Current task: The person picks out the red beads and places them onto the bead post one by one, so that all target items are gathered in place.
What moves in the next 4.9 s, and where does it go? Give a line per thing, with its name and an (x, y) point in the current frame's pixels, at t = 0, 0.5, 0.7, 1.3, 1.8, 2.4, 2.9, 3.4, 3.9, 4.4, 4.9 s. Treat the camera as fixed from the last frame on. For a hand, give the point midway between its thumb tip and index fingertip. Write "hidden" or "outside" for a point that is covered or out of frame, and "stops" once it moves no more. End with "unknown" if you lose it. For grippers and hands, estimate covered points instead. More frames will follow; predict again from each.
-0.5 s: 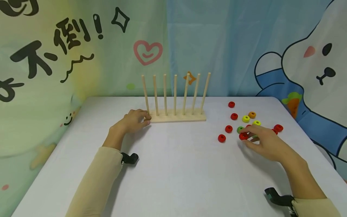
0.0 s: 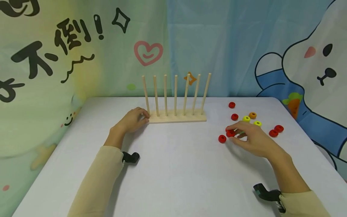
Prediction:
red bead: (230, 133) (224, 130) (221, 128) (212, 121) (201, 120) (193, 112) (183, 107) (173, 103) (163, 102) (153, 94) (148, 87)
right hand: (231, 135) (224, 131) (222, 129) (213, 123) (202, 121) (194, 114) (183, 108) (174, 104) (164, 103) (156, 95) (151, 88)

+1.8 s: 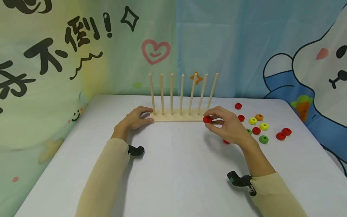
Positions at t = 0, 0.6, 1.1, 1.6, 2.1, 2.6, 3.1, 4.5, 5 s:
red bead: (207, 120) (199, 112) (189, 107) (179, 103) (169, 101) (159, 93) (154, 86) (151, 76) (154, 114)
right hand: (208, 121) (200, 114) (189, 108) (181, 103) (171, 102) (163, 94) (158, 87) (153, 76) (155, 79)

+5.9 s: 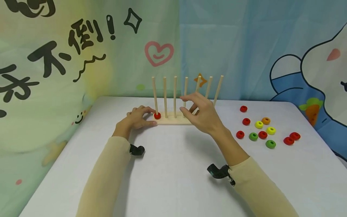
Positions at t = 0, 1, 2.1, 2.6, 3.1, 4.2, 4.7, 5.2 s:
right hand: (185, 105) (212, 121) (232, 128) (237, 133) (245, 133) (243, 134) (241, 137) (241, 137)

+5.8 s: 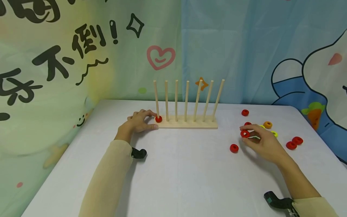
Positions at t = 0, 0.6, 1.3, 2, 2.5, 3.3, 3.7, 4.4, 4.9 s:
red bead: (245, 134) (239, 129) (230, 124) (220, 122) (212, 121) (199, 114) (191, 110) (175, 104) (168, 100)
right hand: (243, 134) (239, 129) (230, 124) (220, 124) (212, 122) (200, 116) (192, 111) (176, 105) (168, 101)

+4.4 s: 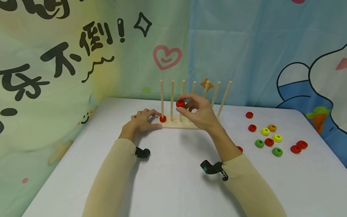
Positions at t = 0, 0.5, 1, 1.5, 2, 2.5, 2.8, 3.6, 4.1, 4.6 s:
red bead: (181, 104) (173, 100) (168, 88) (161, 82) (161, 80) (162, 115) stops
right hand: (183, 105) (174, 101) (169, 91) (163, 83) (163, 80) (162, 84) (165, 91) (178, 107) (189, 115) (201, 122)

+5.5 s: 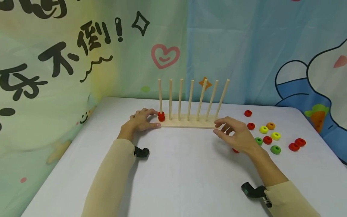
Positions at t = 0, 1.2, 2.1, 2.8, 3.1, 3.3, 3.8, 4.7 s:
red bead: (236, 149) (236, 149) (236, 149) (238, 145) (238, 144) (237, 141) (229, 137) (215, 126)
right hand: (218, 128) (231, 141) (236, 145) (236, 144) (237, 143) (235, 141) (228, 137) (214, 126)

